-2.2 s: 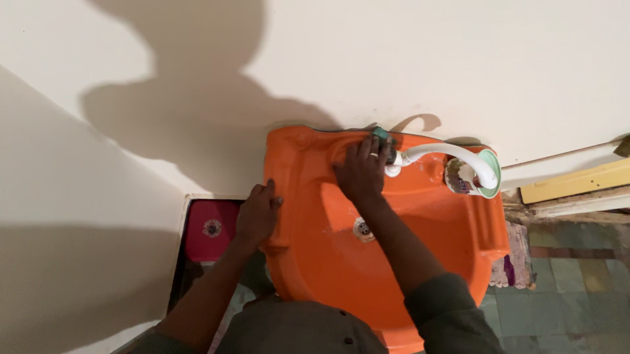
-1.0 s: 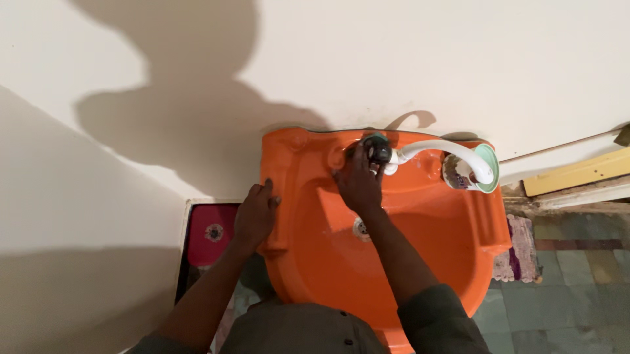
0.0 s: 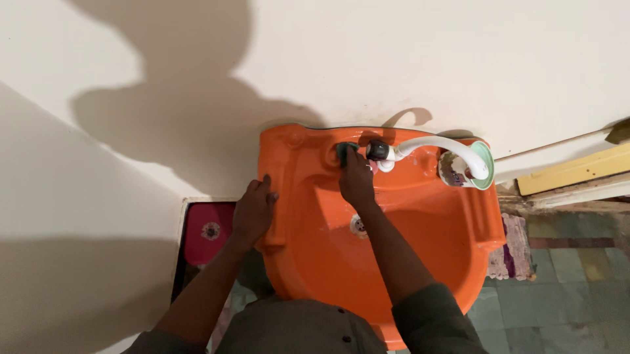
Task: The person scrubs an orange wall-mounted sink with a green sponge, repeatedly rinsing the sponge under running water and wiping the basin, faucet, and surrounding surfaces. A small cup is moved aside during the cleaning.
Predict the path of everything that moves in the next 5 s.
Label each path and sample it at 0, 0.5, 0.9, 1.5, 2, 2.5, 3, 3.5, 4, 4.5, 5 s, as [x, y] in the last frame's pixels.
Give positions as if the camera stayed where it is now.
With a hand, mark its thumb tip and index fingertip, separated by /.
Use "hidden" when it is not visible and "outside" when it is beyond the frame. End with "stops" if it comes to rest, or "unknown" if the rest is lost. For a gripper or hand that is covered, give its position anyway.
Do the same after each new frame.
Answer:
green scouring sponge: [345, 150] [336, 163] [332, 156] [342, 167] [335, 180] [291, 228] [281, 256] [277, 251] [270, 246] [302, 249] [302, 239]
right hand: [344, 169]/[348, 148] [338, 175]/[337, 162] [332, 177]/[332, 153] [344, 177]/[347, 164] [347, 187]/[337, 182] [301, 233]/[293, 225] [292, 259]/[287, 251] [285, 257]/[285, 250] [279, 252]/[279, 249] [302, 249]/[306, 245] [308, 255]/[303, 242]

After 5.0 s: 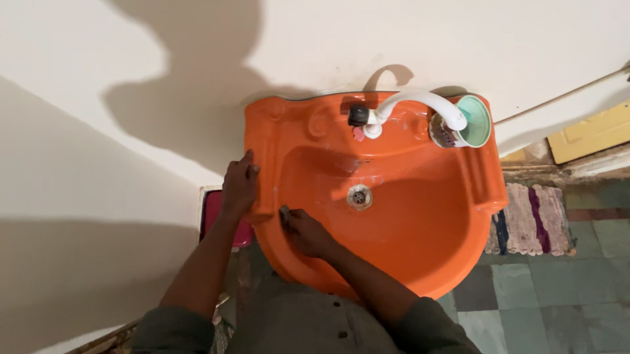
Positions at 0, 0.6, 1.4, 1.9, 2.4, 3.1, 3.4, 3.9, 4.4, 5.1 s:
green scouring sponge: [285, 216] [298, 211] [307, 196] [278, 163] [314, 185] [282, 199] [343, 208] [303, 227] [291, 239] [298, 240]
right hand: [292, 231]/[287, 220] [309, 234]/[295, 217] [314, 217]/[303, 200] [284, 192]/[276, 171] [311, 200]/[304, 182] [290, 222]/[280, 202] [338, 232]/[331, 215] [312, 248]/[303, 232] [307, 256]/[295, 247] [318, 253]/[298, 245]

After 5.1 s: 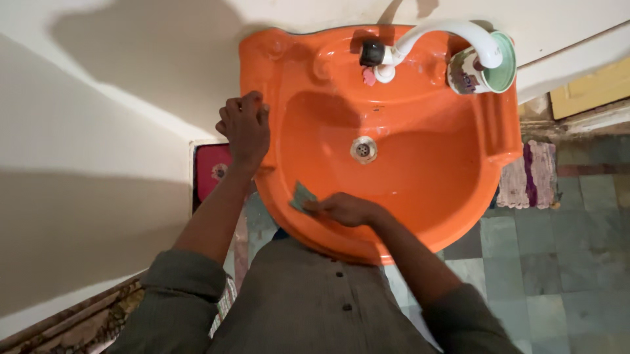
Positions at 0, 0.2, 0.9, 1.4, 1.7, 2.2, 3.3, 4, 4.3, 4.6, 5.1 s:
green scouring sponge: [303, 199] [358, 228] [309, 202] [286, 169] [298, 112] [365, 220] [368, 199] [322, 157] [331, 179] [346, 191] [339, 180]
right hand: [324, 213]/[304, 205] [368, 235]/[353, 232] [330, 217]/[314, 208] [302, 189]/[292, 180] [300, 146]/[288, 120] [378, 230]/[364, 231] [364, 212]/[345, 194] [329, 175]/[320, 157] [339, 195]/[333, 186] [349, 200]/[348, 192] [349, 174]/[344, 168]

